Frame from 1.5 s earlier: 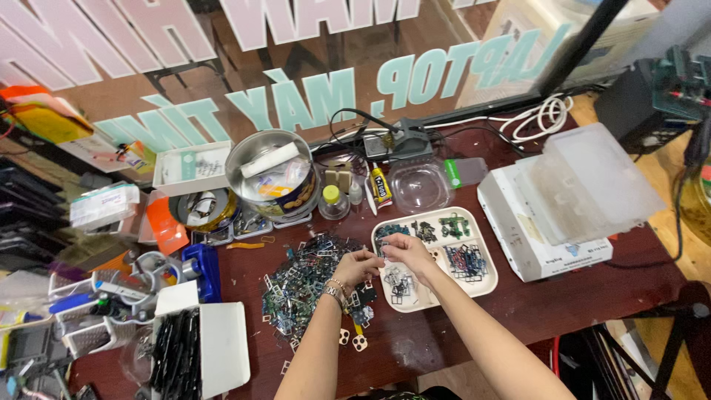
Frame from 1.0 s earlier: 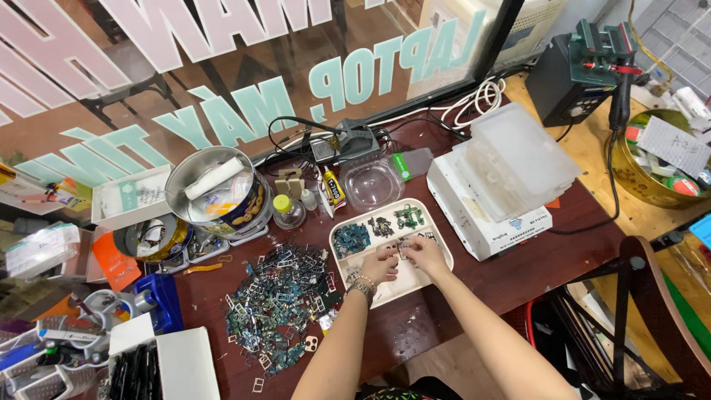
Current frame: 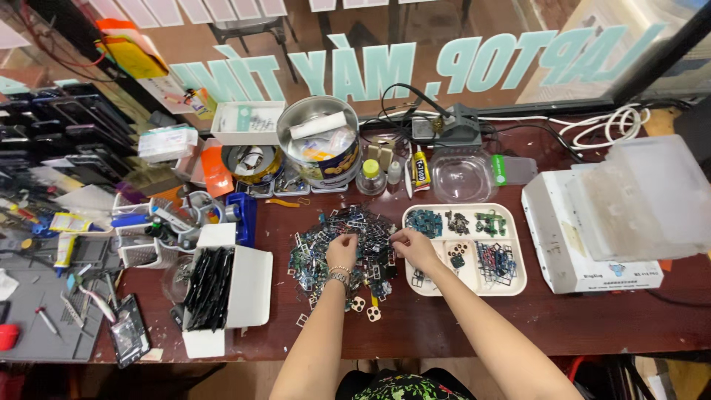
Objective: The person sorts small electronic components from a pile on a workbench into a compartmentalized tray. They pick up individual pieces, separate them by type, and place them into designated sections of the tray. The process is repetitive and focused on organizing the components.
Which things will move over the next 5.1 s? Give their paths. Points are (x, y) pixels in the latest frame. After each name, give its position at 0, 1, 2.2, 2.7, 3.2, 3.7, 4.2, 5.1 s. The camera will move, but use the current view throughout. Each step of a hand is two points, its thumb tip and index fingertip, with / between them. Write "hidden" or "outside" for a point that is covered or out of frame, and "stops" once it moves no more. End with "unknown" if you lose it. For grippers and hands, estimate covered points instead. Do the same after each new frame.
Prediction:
small silver metal part: hidden hidden (367, 246) (368, 248) (369, 238) (403, 241) (427, 250) (461, 267)
left hand: (354, 236)/(353, 238) (336, 249)/(333, 248) (342, 252)/(339, 248) (349, 255)/(340, 249) (362, 239)/(362, 237) (399, 240)/(399, 239) (420, 247)/(421, 244) (452, 262)/(456, 259)
right hand: (394, 245)/(392, 240) (360, 253)/(359, 247) (369, 246)/(368, 243) (371, 248)/(368, 244) (375, 237)/(374, 234) (402, 248)/(402, 244) (428, 251)/(427, 253) (464, 277)/(467, 269)

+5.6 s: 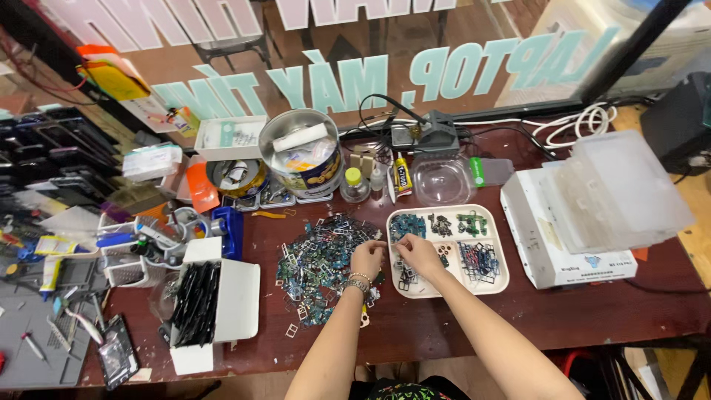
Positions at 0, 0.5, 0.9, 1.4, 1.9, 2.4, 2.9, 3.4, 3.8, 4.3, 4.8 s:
small dark SIM trays: hidden hidden hidden (350, 249) (353, 244) (377, 237) (369, 245) (378, 242) (436, 249) (473, 256) hidden
left hand: (380, 248)/(385, 245) (325, 251)/(328, 249) (330, 253)/(334, 253) (349, 249)/(351, 253) (350, 248)/(351, 244) (355, 250)/(344, 254) (352, 247)/(351, 245) (374, 242)/(374, 238) (431, 249)/(433, 245) (455, 257)/(461, 254) (365, 250)/(366, 248)
right hand: (397, 247)/(401, 249) (363, 256)/(364, 248) (355, 260)/(355, 245) (349, 255)/(352, 248) (359, 245)/(357, 243) (377, 240)/(377, 239) (370, 248)/(370, 248) (382, 247)/(381, 245) (440, 251)/(439, 248) (477, 254)/(476, 252) (406, 243)/(406, 237)

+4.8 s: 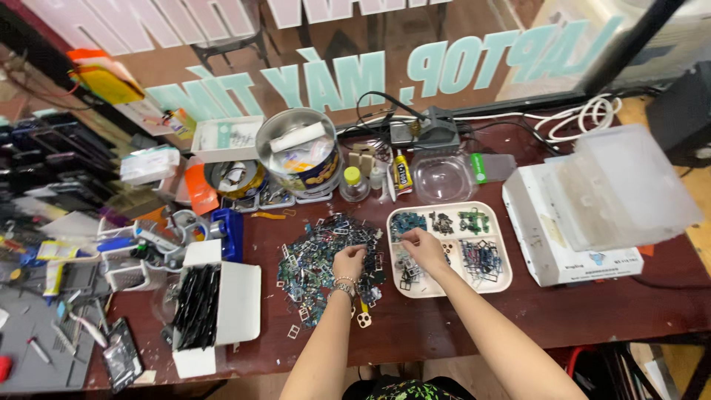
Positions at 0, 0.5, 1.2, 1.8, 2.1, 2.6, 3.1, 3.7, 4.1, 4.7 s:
small dark SIM trays: hidden hidden (321, 236) (337, 228) (341, 240) (371, 232) (462, 248) hidden hidden hidden
left hand: (363, 251)/(364, 249) (307, 250)/(300, 242) (312, 238)/(311, 236) (324, 235)/(327, 231) (333, 236)/(334, 235) (364, 235)/(364, 233) (457, 249)/(454, 245) (430, 236)/(433, 235) (330, 212)/(328, 212) (322, 207)/(316, 205)
right hand: (404, 243)/(405, 238) (348, 244)/(349, 241) (328, 237)/(325, 234) (343, 229)/(343, 227) (348, 242)/(349, 240) (374, 237)/(372, 235) (466, 252)/(464, 251) (445, 235)/(446, 228) (371, 204)/(369, 199) (359, 202)/(363, 195)

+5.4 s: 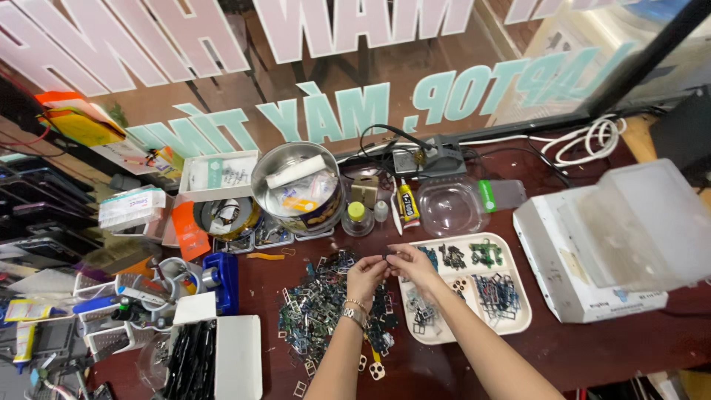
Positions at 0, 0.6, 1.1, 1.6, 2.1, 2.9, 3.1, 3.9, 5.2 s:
small black plastic frame: (388, 257) (482, 278) (495, 285) hidden hidden hidden hidden hidden hidden
small blue circuit boards: hidden hidden hidden hidden hidden hidden hidden (368, 290) (417, 261)
left hand: (383, 263)/(382, 259) (473, 280)/(473, 278) (484, 285)/(482, 279) (423, 271)/(426, 267) (324, 294)/(323, 290) (324, 298)/(329, 295) (330, 298)/(334, 295) (345, 311)/(336, 294) (406, 264)/(404, 262)
right hand: (393, 259)/(390, 252) (486, 277)/(484, 278) (497, 297)/(498, 283) (435, 280)/(432, 272) (375, 292)/(372, 284) (350, 303)/(347, 286) (347, 307)/(351, 286) (367, 292)/(370, 279) (429, 264)/(428, 256)

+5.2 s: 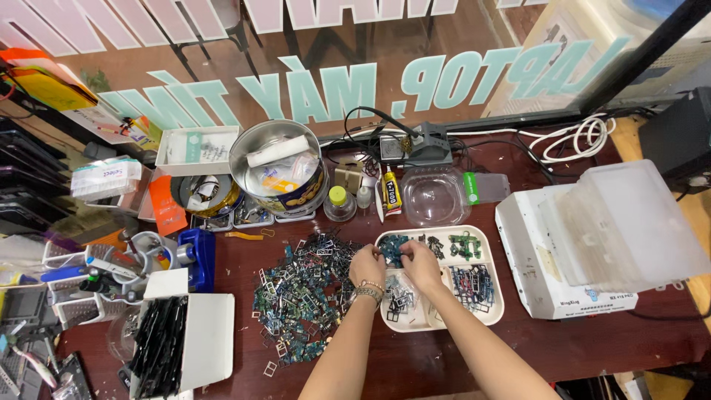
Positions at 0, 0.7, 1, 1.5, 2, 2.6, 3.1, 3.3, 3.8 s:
small green circuit boards: hidden hidden hidden hidden hidden (301, 286) (285, 294) (299, 289) (351, 280)
left hand: (381, 256)/(379, 254) (382, 247)/(374, 250) (371, 252)/(369, 253) (280, 288)/(278, 287) (281, 304)/(277, 301) (294, 281)/(294, 282) (278, 286)/(280, 287) (287, 285)/(291, 284) (346, 272)/(350, 273)
right hand: (403, 257)/(403, 249) (396, 263)/(393, 254) (383, 249)/(383, 243) (331, 274)/(330, 270) (305, 297)/(311, 291) (307, 286)/(311, 288) (304, 298)/(309, 294) (304, 283)/(307, 283) (357, 276)/(357, 277)

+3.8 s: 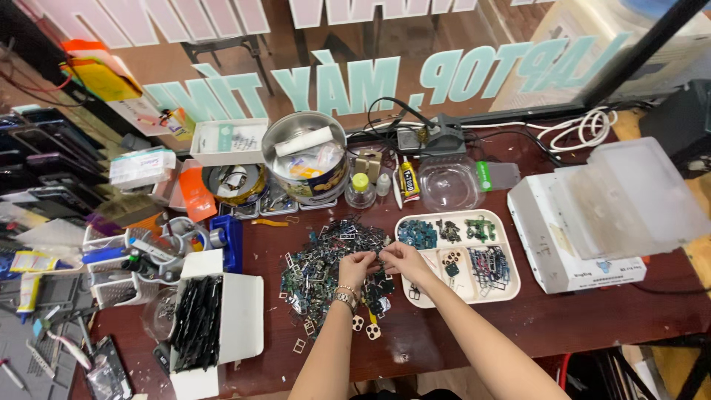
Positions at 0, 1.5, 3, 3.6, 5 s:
small green circuit boards: (378, 260) (495, 221) hidden hidden hidden
small light SIM tray: hidden hidden hidden (381, 253) (484, 268)
left hand: (373, 253)/(376, 254) (477, 241)/(474, 225) (379, 259)/(377, 255) (375, 250)/(379, 253) (457, 265)/(457, 263)
right hand: (385, 255)/(383, 256) (503, 227)/(504, 217) (410, 258)/(406, 255) (387, 251)/(383, 245) (485, 270)/(485, 264)

